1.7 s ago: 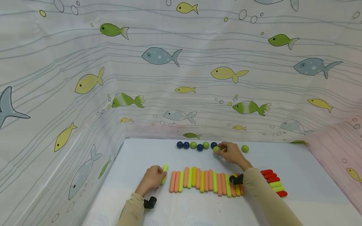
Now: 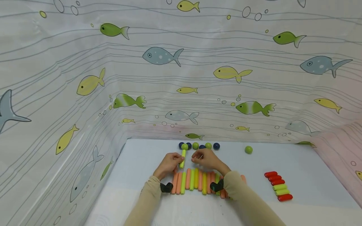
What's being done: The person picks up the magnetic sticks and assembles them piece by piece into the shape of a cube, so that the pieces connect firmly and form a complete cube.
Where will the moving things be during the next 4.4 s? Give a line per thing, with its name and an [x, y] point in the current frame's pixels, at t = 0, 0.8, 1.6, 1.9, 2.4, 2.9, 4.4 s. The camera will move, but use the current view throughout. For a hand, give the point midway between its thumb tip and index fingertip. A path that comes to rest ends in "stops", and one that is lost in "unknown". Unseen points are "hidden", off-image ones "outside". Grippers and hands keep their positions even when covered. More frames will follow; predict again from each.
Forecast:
long salmon magnetic stick: [175, 183] [175, 183] [178, 173] [190, 157] [193, 152] stops
left hand: [181, 161] [177, 160] [177, 161] [176, 161] [177, 162] [178, 162] [177, 151]
right hand: [188, 160] [173, 176] [180, 167] [194, 154] [198, 153] [196, 152] [199, 149]

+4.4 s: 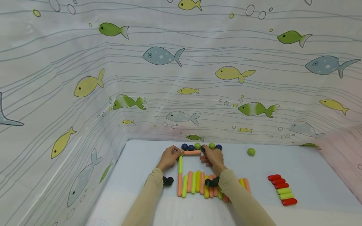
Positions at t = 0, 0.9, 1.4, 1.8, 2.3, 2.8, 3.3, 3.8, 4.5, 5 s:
long salmon magnetic stick: [192, 153] [192, 152] [192, 153] [192, 153] [192, 153] [192, 153] [192, 153] [191, 152] [186, 154] [185, 153]
long salmon magnetic stick: [180, 185] [180, 185] [180, 185] [180, 185] [181, 189] [182, 182] [207, 162] [208, 161] [203, 160] [203, 157]
green magnetic ball: [181, 153] [181, 152] hidden hidden hidden hidden hidden hidden [175, 156] [174, 157]
navy magnetic ball: [203, 151] [204, 151] [204, 151] [204, 152] [204, 152] [204, 152] [203, 152] [203, 151] [197, 151] [196, 149]
left hand: [178, 152] [178, 152] [178, 152] [178, 153] [178, 152] [178, 152] [178, 152] [177, 152] [172, 155] [172, 156]
right hand: [200, 151] [200, 155] [191, 163] [177, 179] [177, 181] [180, 174] [203, 160] [203, 158] [203, 164] [204, 161]

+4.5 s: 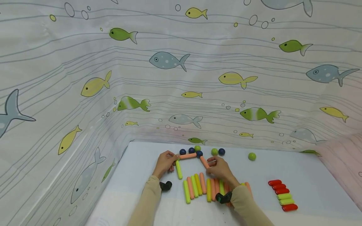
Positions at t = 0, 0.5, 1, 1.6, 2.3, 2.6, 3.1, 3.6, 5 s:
long lime magnetic stick: [179, 169] [182, 170] [178, 174] [179, 176] [183, 177] [182, 180] stops
long salmon magnetic stick: [188, 156] [187, 156] [185, 157] [184, 157] [181, 159] [177, 163] [174, 166] stops
long salmon magnetic stick: [205, 163] [204, 160] [204, 159] [203, 160] [199, 156] [192, 156] stops
green magnetic ball: [176, 158] [176, 159] [173, 160] [173, 161] [173, 167] [170, 177] stops
navy magnetic ball: [199, 154] [197, 151] [195, 152] [194, 152] [188, 151] [181, 154] stops
navy magnetic ball: [191, 151] [191, 151] [191, 151] [191, 151] [191, 151] [191, 151] [191, 151] [171, 156] [183, 150]
navy magnetic ball: [183, 152] [183, 152] [183, 152] [183, 152] [183, 152] [183, 152] [183, 152] [165, 147] [199, 151]
left hand: [174, 157] [174, 158] [174, 160] [173, 162] [172, 168] [170, 171] [161, 159] [160, 153] [168, 152]
right hand: [204, 167] [205, 163] [205, 162] [180, 181] [190, 184] [191, 184] [197, 158] stops

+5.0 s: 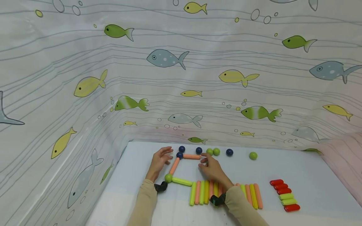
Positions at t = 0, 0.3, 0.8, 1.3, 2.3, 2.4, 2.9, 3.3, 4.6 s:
navy magnetic ball: [182, 149] [182, 149] [188, 152] [198, 156] [202, 158] [201, 157] [198, 155] stops
left hand: [168, 152] [175, 162] [170, 165] [168, 162] [174, 157] [174, 158] [173, 157] [173, 157] [173, 183]
right hand: [197, 160] [195, 152] [182, 154] [192, 156] [199, 158] [198, 157] [196, 155] [195, 155] [188, 191]

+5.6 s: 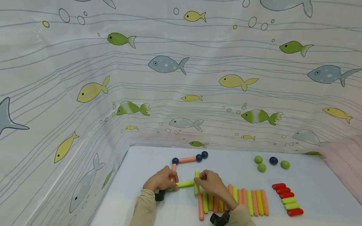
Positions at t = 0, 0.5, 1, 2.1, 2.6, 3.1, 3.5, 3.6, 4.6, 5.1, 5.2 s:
long lime magnetic stick: [197, 182] [202, 168] [200, 169] [200, 169] [200, 169] [200, 169] [199, 167] [199, 167] stops
green magnetic ball: [171, 188] [171, 187] [171, 188] hidden hidden hidden hidden hidden hidden [175, 181] [176, 180]
green magnetic ball: [262, 168] [262, 168] [262, 168] [282, 166] [265, 167] [205, 174] [196, 175] [196, 175] [198, 176] stops
right hand: [194, 180] [199, 167] [197, 168] [283, 165] [262, 168] [204, 179] [194, 180] [194, 180] [192, 182] [193, 180] [194, 179]

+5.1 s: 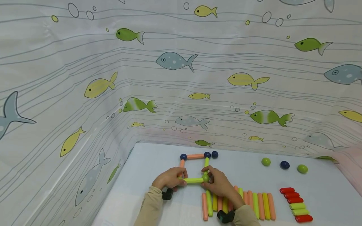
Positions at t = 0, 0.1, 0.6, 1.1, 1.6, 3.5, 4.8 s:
long lime magnetic stick: [193, 180] [194, 180] [194, 182] [195, 178] [195, 178] [209, 176] [208, 176]
long salmon magnetic stick: [182, 165] [183, 165] [184, 165] [184, 164] [185, 164] [196, 162] [196, 163]
long salmon magnetic stick: [195, 156] [196, 156] [197, 155] [197, 155] [199, 155] [210, 153] [210, 153]
long lime magnetic stick: [206, 165] [207, 165] [208, 165] [209, 164] [210, 165] [222, 163] [221, 163]
green magnetic ball: [180, 180] [181, 179] [182, 178] [183, 177] [183, 177] [195, 175] [194, 175]
navy magnetic ball: [183, 157] [184, 156] [185, 156] [186, 155] [187, 155] [198, 153] [198, 153]
navy magnetic ball: [207, 155] [208, 154] [209, 155] [209, 154] [210, 155] [221, 152] [222, 153]
green magnetic ball: [206, 178] [206, 177] [207, 178] [208, 177] [209, 178] [222, 175] [222, 175]
left hand: [183, 184] [183, 183] [185, 182] [185, 180] [185, 180] [197, 179] [194, 177]

